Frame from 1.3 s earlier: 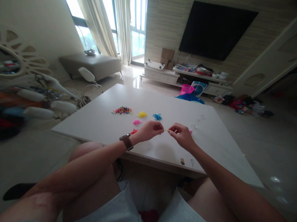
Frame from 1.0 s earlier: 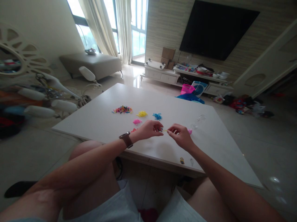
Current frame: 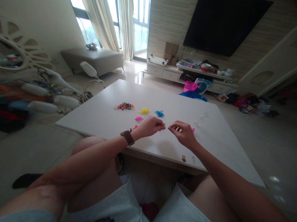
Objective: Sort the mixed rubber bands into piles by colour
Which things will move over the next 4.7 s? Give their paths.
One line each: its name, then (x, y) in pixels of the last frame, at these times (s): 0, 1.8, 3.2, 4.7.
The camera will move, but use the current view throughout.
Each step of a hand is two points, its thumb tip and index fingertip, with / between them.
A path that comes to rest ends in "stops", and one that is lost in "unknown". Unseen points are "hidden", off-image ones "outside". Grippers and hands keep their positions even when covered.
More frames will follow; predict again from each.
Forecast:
left hand: (165, 127)/(165, 130) (128, 113)/(128, 112) (125, 109)/(123, 108) (130, 112)/(131, 111)
right hand: (170, 127)/(169, 130) (172, 131)/(171, 133) (172, 133)/(171, 136) (172, 135)/(172, 138)

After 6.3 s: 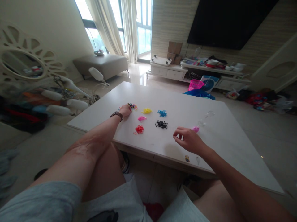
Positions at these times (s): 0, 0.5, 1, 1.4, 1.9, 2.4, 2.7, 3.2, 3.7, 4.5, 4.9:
blue rubber band: hidden hidden hidden (139, 111) (167, 128) (170, 127) (169, 129) stops
right hand: (175, 137)/(175, 140) (174, 137)/(174, 140) (172, 137)/(173, 140) (171, 137)/(172, 140) (168, 129)/(168, 129) (173, 127)/(172, 129) (172, 129)/(171, 131) (172, 129)/(172, 131) (172, 128)/(172, 132) (170, 131)/(171, 134) (171, 131)/(172, 134)

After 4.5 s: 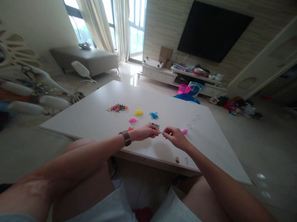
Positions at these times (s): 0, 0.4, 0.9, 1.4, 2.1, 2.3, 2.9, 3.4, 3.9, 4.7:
blue rubber band: (161, 133) (161, 133) (162, 130) (162, 131) (161, 133) (161, 134) (164, 127) (166, 127) (160, 125) (149, 118)
left hand: (162, 134)/(159, 135) (163, 134)/(159, 135) (160, 131)/(157, 131) (161, 134)/(161, 133) (161, 134)/(160, 135) (161, 134)/(160, 135) (160, 128)/(158, 129) (160, 126)/(160, 126) (158, 127)/(157, 127) (148, 112)/(149, 114)
right hand: (163, 133)/(163, 136) (164, 133)/(164, 137) (166, 131)/(166, 134) (163, 132)/(163, 135) (163, 133)/(162, 134) (162, 133)/(163, 136) (168, 128)/(169, 131) (168, 128)/(168, 131) (166, 129)/(166, 131) (165, 130)/(165, 133)

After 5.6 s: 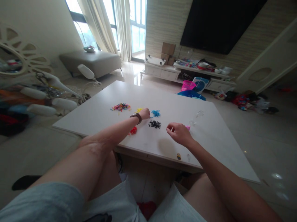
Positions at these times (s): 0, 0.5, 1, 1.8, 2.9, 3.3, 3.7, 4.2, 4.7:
blue rubber band: (151, 117) (155, 111) hidden hidden hidden hidden hidden hidden hidden
left hand: (149, 118)/(150, 116) (156, 110)/(155, 112) (161, 123)/(162, 128) (155, 131)/(161, 129) (160, 127)/(158, 129) (158, 128)/(156, 129) stops
right hand: (167, 129)/(168, 132) (172, 131)/(172, 134) (164, 129)/(162, 130) (160, 129)/(158, 130) (162, 129)/(161, 128) (161, 128)/(161, 130) stops

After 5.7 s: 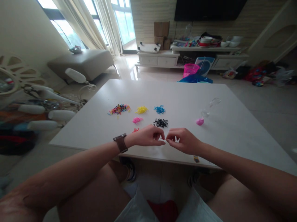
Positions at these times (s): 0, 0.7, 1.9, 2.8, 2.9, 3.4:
red rubber band: (166, 139) (166, 138) (138, 130) hidden hidden hidden
left hand: (165, 144)/(163, 142) (162, 140)/(158, 144) (139, 130)/(134, 133) (176, 128)/(174, 139) (176, 128)/(174, 138) (173, 128)/(173, 132)
right hand: (169, 141)/(169, 144) (174, 140)/(175, 144) (179, 137)/(178, 140) (167, 143)/(166, 147) (168, 142)/(166, 145) (171, 135)/(171, 137)

